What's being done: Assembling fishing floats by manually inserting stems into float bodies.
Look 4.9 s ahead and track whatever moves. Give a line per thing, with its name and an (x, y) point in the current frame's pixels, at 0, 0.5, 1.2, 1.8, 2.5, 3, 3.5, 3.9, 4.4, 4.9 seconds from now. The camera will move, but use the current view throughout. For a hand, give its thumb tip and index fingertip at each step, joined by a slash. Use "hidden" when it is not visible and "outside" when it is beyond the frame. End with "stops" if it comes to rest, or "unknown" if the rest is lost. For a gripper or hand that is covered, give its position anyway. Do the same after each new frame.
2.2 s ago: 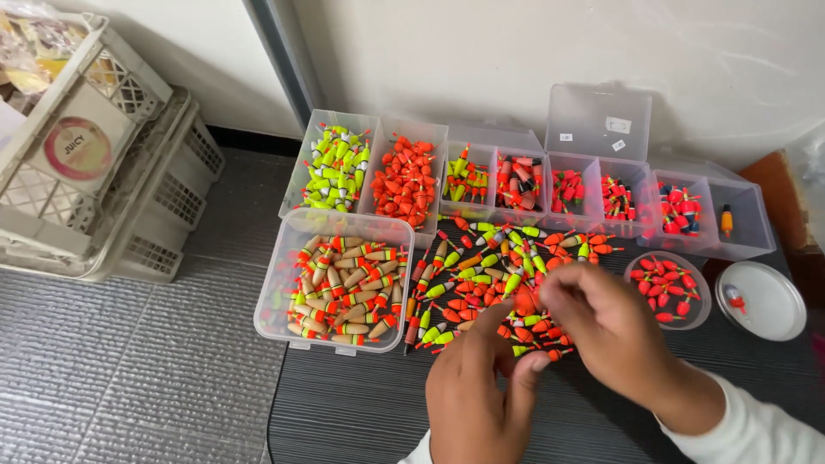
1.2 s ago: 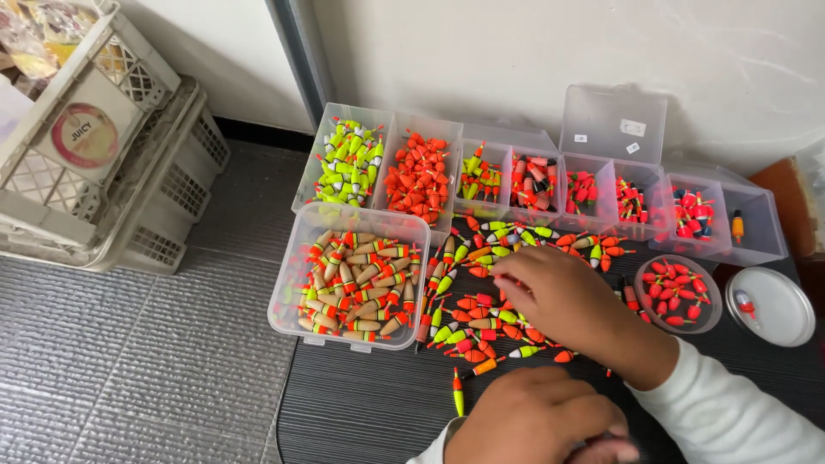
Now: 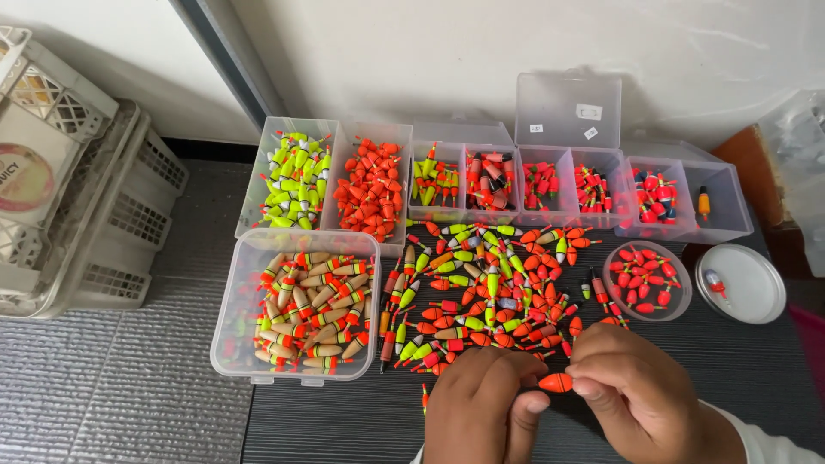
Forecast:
red-orange oval float: (556, 383) (548, 382) (549, 386) (470, 277) hidden hidden hidden hidden hidden hidden
left hand: (540, 402)/(541, 367) (532, 398)/(534, 373) (553, 393)/(537, 373) (509, 387)/(470, 334) outside (505, 419)/(518, 421) (524, 423)/(526, 392) (527, 433)/(529, 398) (536, 443)/(537, 403) (537, 444)/(534, 400)
right hand: (585, 388)/(572, 374) (577, 389)/(565, 378) (573, 391)/(561, 386) (489, 278)/(499, 296) (448, 295)/(450, 283) (546, 424)/(532, 394) (558, 426)/(522, 413) (542, 417)/(526, 404) (561, 425)/(549, 406) (569, 420)/(552, 397)

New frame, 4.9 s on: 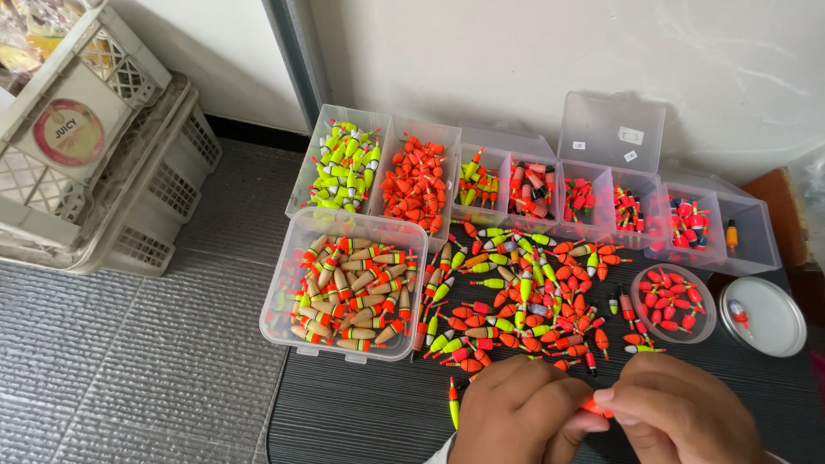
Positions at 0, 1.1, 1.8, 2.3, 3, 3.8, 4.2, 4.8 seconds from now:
slim neon yellow float with red tip: (454, 405) (454, 405) (454, 405) (389, 422) (437, 394) (485, 365) stops
yellow-orange float with black ends: (481, 378) (481, 378) (481, 378) (481, 378) (526, 401) (577, 425) (579, 428) (598, 422)
left hand: (603, 426)/(588, 390) (598, 422)/(586, 392) outside (407, 423)/(377, 423) (482, 413)/(480, 416) (581, 438)/(577, 417) (580, 440)/(583, 423) (595, 431)/(582, 438)
right hand: (621, 412)/(606, 390) (611, 419)/(600, 392) (480, 250)/(471, 231) (597, 402)/(591, 374) (527, 412)/(534, 401) (595, 429)/(575, 409) (596, 428)/(576, 404) (627, 424)/(610, 415)

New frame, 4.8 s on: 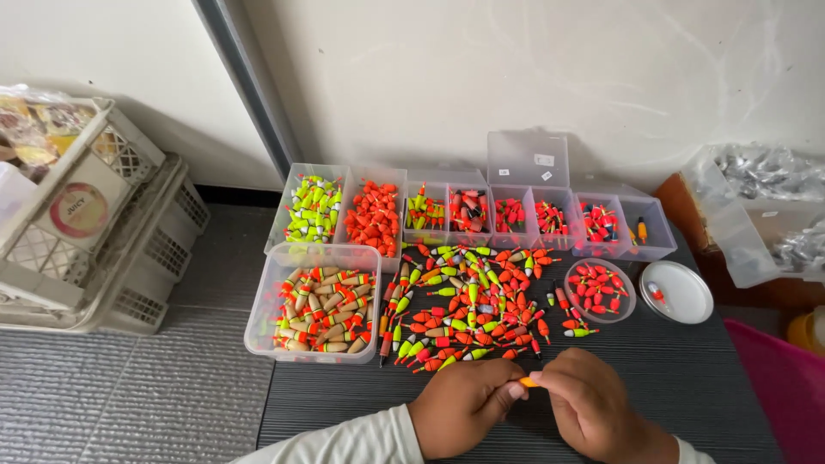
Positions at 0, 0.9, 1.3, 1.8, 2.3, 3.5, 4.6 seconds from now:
yellow-orange float with black ends: (527, 382) (511, 330) (613, 226) hidden hidden hidden hidden
left hand: (523, 386)/(518, 399) (496, 346)/(503, 334) (502, 347)/(506, 328) (518, 402)/(526, 387) (510, 367)/(499, 348) (501, 342)/(505, 331) (497, 336)/(499, 328)
right hand: (552, 381)/(534, 373) (526, 341)/(511, 332) (638, 243)/(618, 226) (504, 271)/(498, 264) (469, 270)/(465, 263) (529, 344)/(508, 335) (533, 342)/(511, 333)

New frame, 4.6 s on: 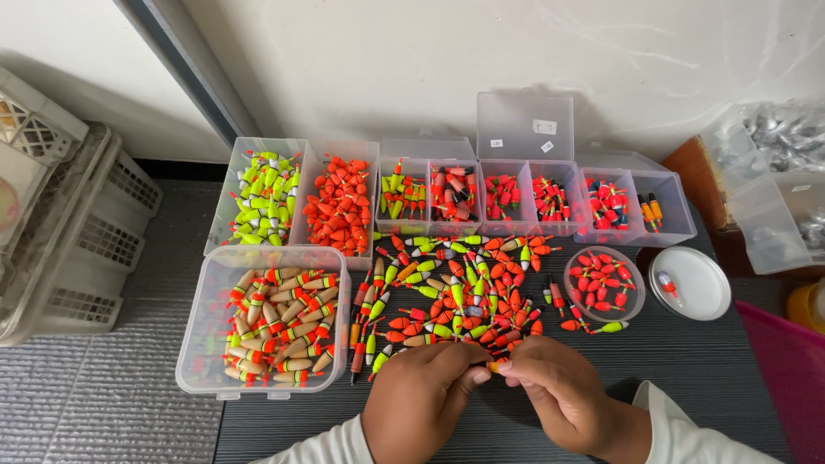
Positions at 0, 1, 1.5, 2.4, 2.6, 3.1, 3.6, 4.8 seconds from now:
yellow-orange float with black ends: (495, 366) (691, 202) hidden hidden hidden hidden hidden hidden
yellow-orange float with black ends: (406, 271) hidden hidden (474, 354) (472, 349) (472, 335) (474, 341) (670, 195)
left hand: (484, 371)/(486, 358) (490, 395)/(504, 374) (491, 458)/(516, 452) (457, 351)/(453, 350) (451, 341)/(447, 340) (448, 333)/(445, 342) (449, 333)/(439, 354) (494, 403)/(499, 392)
right hand: (527, 377)/(501, 368) (718, 217)/(709, 194) (425, 281)/(415, 280) (477, 357)/(479, 346) (480, 357)/(482, 342) (476, 349)/(487, 326) (479, 352)/(487, 329) (686, 212)/(679, 217)

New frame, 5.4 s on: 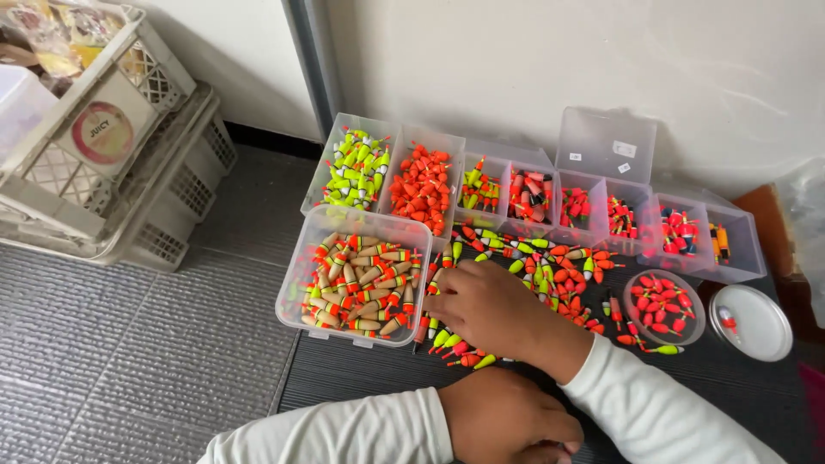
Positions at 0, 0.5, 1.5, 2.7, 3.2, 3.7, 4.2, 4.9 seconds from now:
yellow-orange float with black ends: (449, 306) (474, 300) (587, 404) (593, 403) (620, 361) hidden hidden hidden
left hand: (565, 456)/(566, 450) (568, 435)/(556, 422) (585, 401)/(561, 396) (578, 397)/(569, 387) (579, 392)/(564, 344) (562, 463)/(577, 459) (576, 450)/(572, 457) (585, 387)/(564, 354)
right hand: (428, 311)/(434, 312) (474, 304)/(472, 295) (610, 415)/(609, 406) (619, 410)/(615, 405) (651, 367)/(635, 354) (750, 268)/(743, 253) (581, 342)/(586, 328) (591, 372)/(596, 356)

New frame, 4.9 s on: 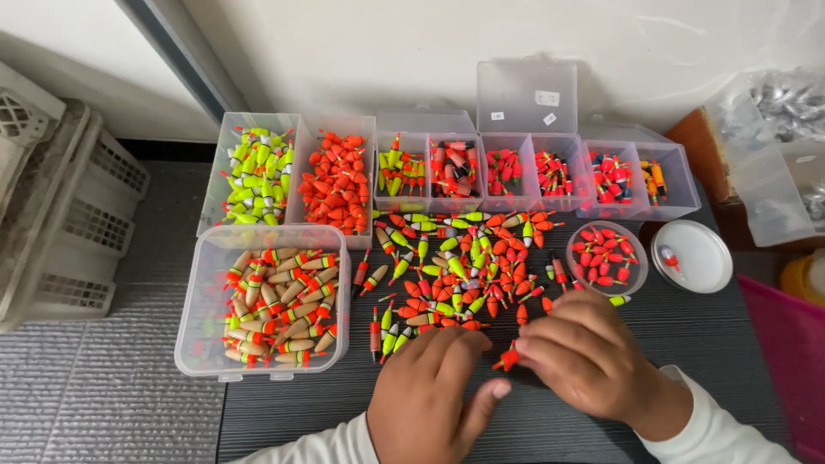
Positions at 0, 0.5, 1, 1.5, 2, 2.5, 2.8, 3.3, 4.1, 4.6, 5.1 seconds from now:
pink and red cylindrical float: (511, 357) (519, 382) (507, 370) (503, 355) (502, 303) hidden hidden hidden hidden hidden hidden
pink and red cylindrical float: (375, 336) (375, 336) (375, 336) (375, 336) (375, 336) (375, 336) (372, 339) (505, 335) (505, 364) (505, 360) (518, 357)
left hand: (506, 384)/(487, 347) (470, 386)/(482, 386) (463, 379)/(475, 372) (457, 371)/(475, 364) (465, 334)/(459, 328) outside/(498, 458) (494, 463)/(498, 458) (488, 379)/(484, 385) (510, 366)/(509, 358) (505, 367)/(508, 347) (507, 368)/(508, 361)
right hand: (520, 358)/(521, 341) (533, 401)/(526, 363) (525, 384)/(524, 361) (521, 361)/(517, 345) (512, 306)/(505, 297) (391, 283)/(386, 284) (379, 333)/(369, 334) (517, 342)/(503, 323) (538, 376)/(512, 364) (543, 380)/(518, 362) (538, 358)/(508, 342)

